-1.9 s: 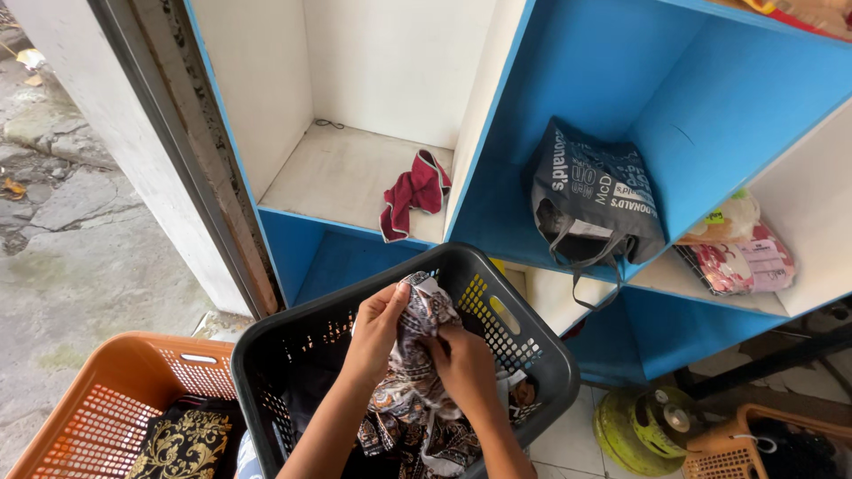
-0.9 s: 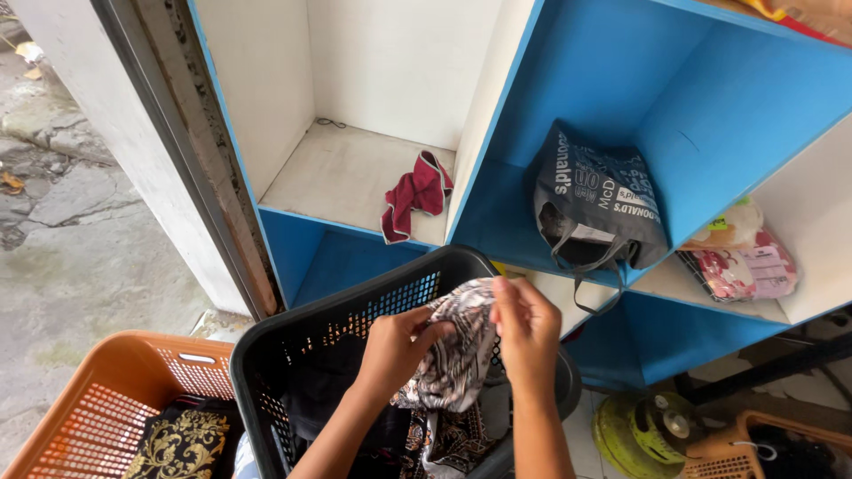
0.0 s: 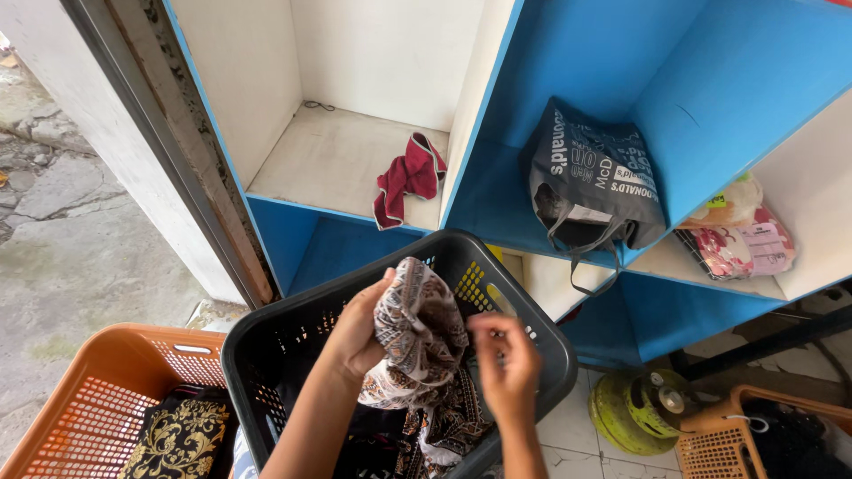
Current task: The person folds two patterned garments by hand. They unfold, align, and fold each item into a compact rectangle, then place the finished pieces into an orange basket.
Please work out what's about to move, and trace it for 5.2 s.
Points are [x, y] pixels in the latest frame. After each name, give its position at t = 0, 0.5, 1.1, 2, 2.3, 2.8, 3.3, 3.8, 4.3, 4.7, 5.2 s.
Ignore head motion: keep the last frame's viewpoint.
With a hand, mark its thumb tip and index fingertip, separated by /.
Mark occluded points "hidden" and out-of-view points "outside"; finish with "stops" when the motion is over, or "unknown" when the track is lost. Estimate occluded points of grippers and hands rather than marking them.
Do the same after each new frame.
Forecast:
brown, white and orange patterned garment: [418, 346] [430, 360] [443, 347] [445, 351] [464, 341] [387, 362] [429, 361] [459, 321] [464, 283] [493, 318] [458, 315]
left hand: [388, 269]/[417, 279] [453, 337]/[407, 271] [408, 300]/[423, 298] [431, 329]/[401, 300] [432, 313]/[433, 316] [367, 296]/[393, 290] [450, 383]/[407, 289] [397, 311]/[410, 298] [429, 336]/[401, 272] [373, 361]/[363, 333] [322, 274]/[339, 277]
right hand: [481, 333]/[477, 324] [451, 317]/[457, 321] [505, 289]/[524, 273] [509, 271]/[492, 278] [543, 253]/[529, 256] [397, 359]/[399, 338] [456, 293]/[452, 309] [564, 228]/[567, 216] [530, 234]/[516, 225] [632, 228]/[619, 211] [626, 244]/[614, 230]

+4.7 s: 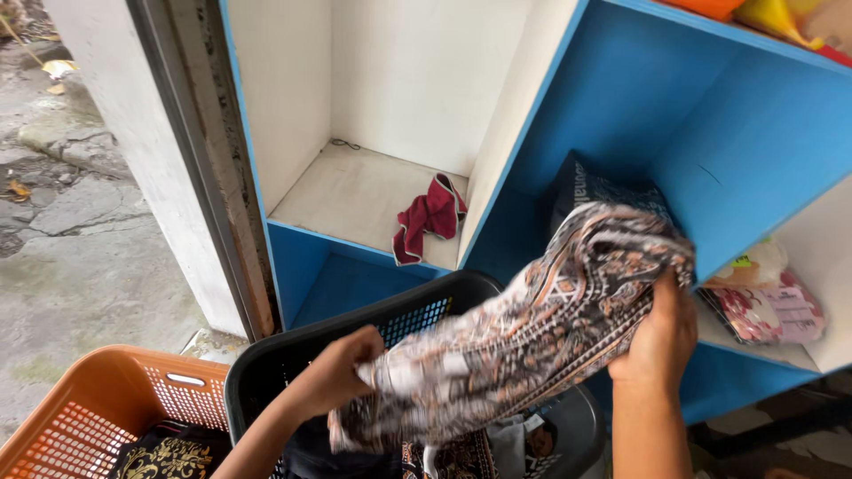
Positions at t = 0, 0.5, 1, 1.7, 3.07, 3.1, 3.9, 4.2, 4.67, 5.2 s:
brown, white and orange patterned garment: [519, 346] [482, 341] [496, 365] [411, 404] [394, 360] [389, 357] [454, 361] [455, 385] [447, 373] [430, 391]
left hand: [388, 385]/[380, 354] [346, 289]/[362, 294] [438, 319]/[425, 300] [416, 305]/[432, 304] [340, 275]/[368, 274] [334, 270]/[365, 270] [409, 304]/[399, 305] [469, 351]/[446, 346] [389, 277]/[415, 289] [392, 278]/[414, 293]
right hand: [669, 261]/[654, 244] [658, 279]/[644, 266] [611, 284]/[596, 269] [454, 361]/[460, 351] [499, 351]/[500, 341] [501, 354]/[500, 341] [544, 310]/[520, 304] [500, 316]/[488, 313] [507, 343]/[513, 328] [464, 368]/[458, 357]

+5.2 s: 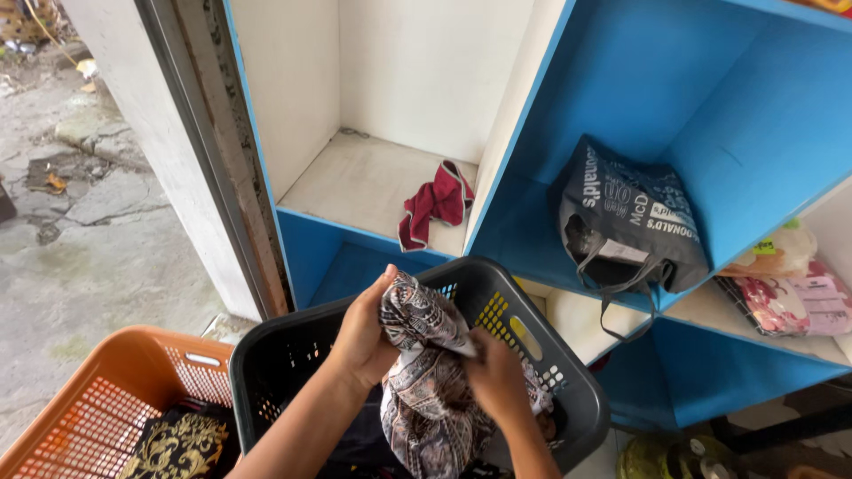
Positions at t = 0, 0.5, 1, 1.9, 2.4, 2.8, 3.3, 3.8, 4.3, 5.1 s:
brown, white and orange patterned garment: [429, 379] [438, 373] [427, 376] [470, 324] [476, 338] [461, 375] [447, 365] [431, 358] [467, 357] [431, 324]
left hand: [389, 267]/[411, 281] [384, 287]/[406, 300] [395, 310]/[415, 296] [400, 362]/[390, 327] [430, 383]/[411, 333] [467, 345]/[446, 339] [422, 299]/[421, 318] [378, 270]/[395, 281] [438, 312]/[423, 277] [417, 288]/[432, 277]
right hand: [465, 358]/[459, 348] [503, 326]/[479, 319] [478, 329]/[465, 327] [571, 288]/[569, 298] [604, 268]/[593, 274] [499, 315]/[494, 323] [510, 334]/[526, 326] [431, 384]/[444, 363] [529, 312]/[512, 307] [416, 392]/[424, 350]

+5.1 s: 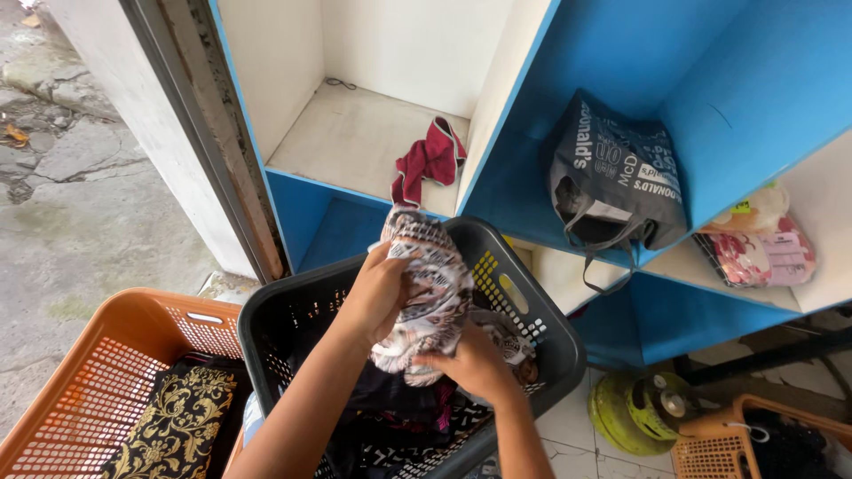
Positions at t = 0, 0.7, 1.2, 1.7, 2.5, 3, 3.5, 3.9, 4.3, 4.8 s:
brown, white and orange patterned garment: [426, 293] [442, 308] [451, 342] [457, 322] [436, 377] [430, 368] [409, 347] [421, 317] [398, 322] [410, 315]
left hand: [412, 259]/[426, 247] [412, 310]/[415, 299] [454, 332]/[398, 270] [396, 315]/[377, 277] [409, 307]/[419, 305] [398, 305]/[417, 312] [383, 307]/[404, 293] [399, 314]/[368, 293] [372, 286]/[389, 286] [385, 282]/[406, 286]
right hand: [413, 356]/[420, 318] [463, 269]/[480, 239] [477, 298]/[473, 277] [557, 244]/[565, 216] [511, 318]/[496, 317] [495, 292]/[502, 287] [392, 356]/[394, 340] [465, 291]/[456, 275] [437, 326]/[421, 323] [439, 333]/[448, 311]

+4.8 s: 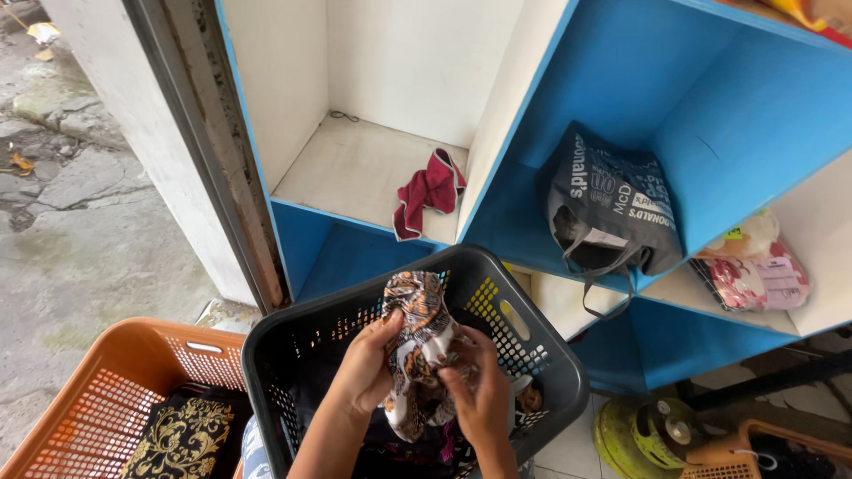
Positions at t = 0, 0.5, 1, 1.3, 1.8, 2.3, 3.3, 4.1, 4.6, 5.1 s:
brown, white and orange patterned garment: [421, 346] [448, 347] [462, 352] [422, 386] [460, 362] [479, 369] [446, 394] [463, 389] [433, 388] [433, 380]
left hand: [398, 313]/[418, 317] [381, 311]/[374, 295] [418, 343]/[434, 350] [407, 331]/[424, 331] [407, 317]/[379, 308] [444, 358]/[445, 356] [449, 364]/[456, 316] [457, 365]/[446, 346] [413, 323]/[432, 341] [434, 345]/[396, 300]
right hand: [449, 365]/[458, 343] [531, 318]/[512, 322] [527, 285]/[524, 282] [429, 366]/[431, 355] [536, 301]/[519, 295] [562, 302]/[547, 305] [462, 353]/[471, 343] [525, 330]/[513, 335] [457, 366]/[462, 372] [496, 345]/[481, 336]

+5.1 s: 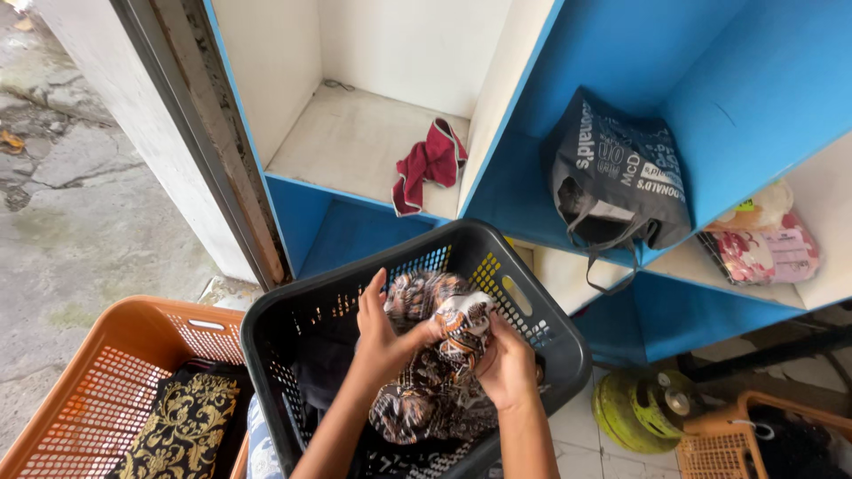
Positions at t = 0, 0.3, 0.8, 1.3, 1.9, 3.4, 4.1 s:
brown, white and orange patterned garment: [433, 353] [451, 365] [420, 355] [426, 360] [502, 296] [489, 304] [476, 355]
left hand: [433, 317]/[392, 272] [445, 366]/[443, 346] [396, 308]/[421, 323] [406, 317]/[424, 313] [375, 362]/[378, 356] [407, 334]/[416, 322] [416, 333]/[410, 315]
right hand: [496, 315]/[480, 307] [512, 299]/[495, 295] [440, 353]/[448, 338] [441, 342]/[434, 334] [738, 222]/[702, 190] [564, 256]/[587, 238] [554, 303]/[553, 274]

